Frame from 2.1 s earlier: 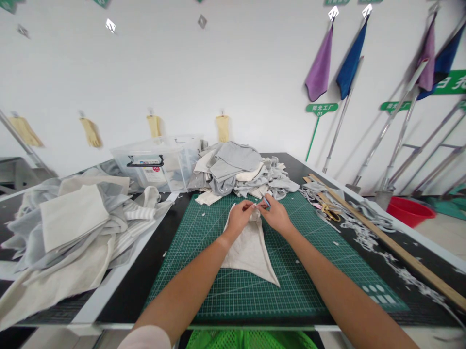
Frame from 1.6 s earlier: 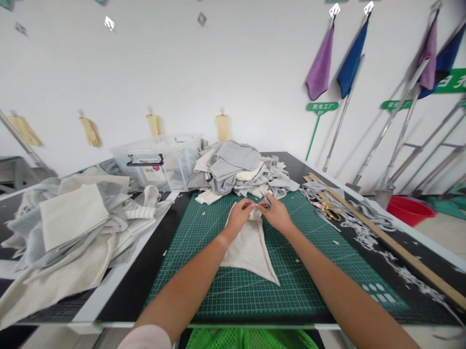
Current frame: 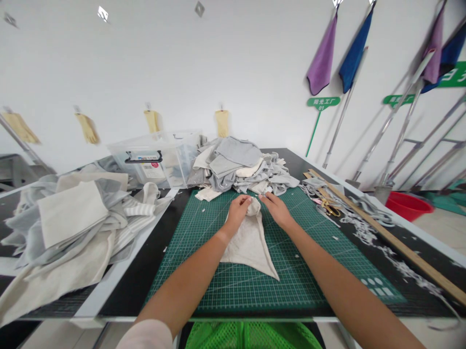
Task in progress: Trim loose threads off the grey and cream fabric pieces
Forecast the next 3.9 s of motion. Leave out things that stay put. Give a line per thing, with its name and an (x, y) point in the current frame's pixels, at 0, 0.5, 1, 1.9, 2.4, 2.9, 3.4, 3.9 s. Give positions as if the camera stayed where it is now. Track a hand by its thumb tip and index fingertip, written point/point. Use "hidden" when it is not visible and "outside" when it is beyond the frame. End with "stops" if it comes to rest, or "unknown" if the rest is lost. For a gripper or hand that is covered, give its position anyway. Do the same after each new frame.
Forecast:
blue thread snips: (263, 197) (259, 199) (256, 201) hidden hidden (272, 198) (279, 199) hidden
left hand: (252, 199)/(253, 199) (252, 198)/(253, 200) (252, 200)/(254, 200) (252, 201)/(253, 201) (253, 200)/(254, 201) (251, 203)/(253, 200) (235, 207)/(235, 205) (258, 202)/(258, 204)
right hand: (262, 196)/(266, 204) (260, 198)/(264, 208) (258, 201)/(262, 210) (256, 202)/(261, 211) (260, 195)/(261, 204) (264, 200)/(264, 204) (276, 202)/(275, 205) unknown

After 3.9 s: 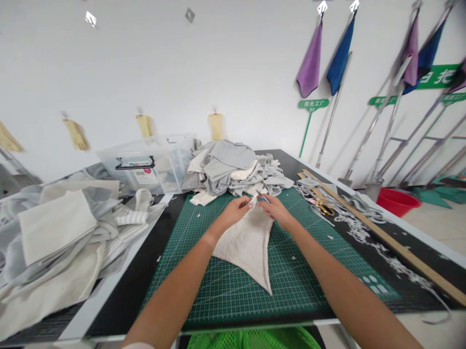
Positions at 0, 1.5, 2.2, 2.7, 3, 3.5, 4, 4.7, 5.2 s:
cream fabric piece: (246, 242) (249, 242) (248, 242) (247, 242) (249, 240) (255, 211) (240, 205) (246, 234) (245, 236)
blue thread snips: hidden (265, 197) (269, 195) (272, 194) (274, 191) (296, 179) (309, 174) (318, 202) hidden
left hand: (253, 206)/(253, 207) (252, 205)/(254, 208) (250, 202)/(252, 204) (250, 201)/(249, 208) (244, 208)/(246, 207) (221, 209)/(225, 208) (198, 198)/(200, 204) (199, 209)/(200, 216) (210, 213)/(209, 215)

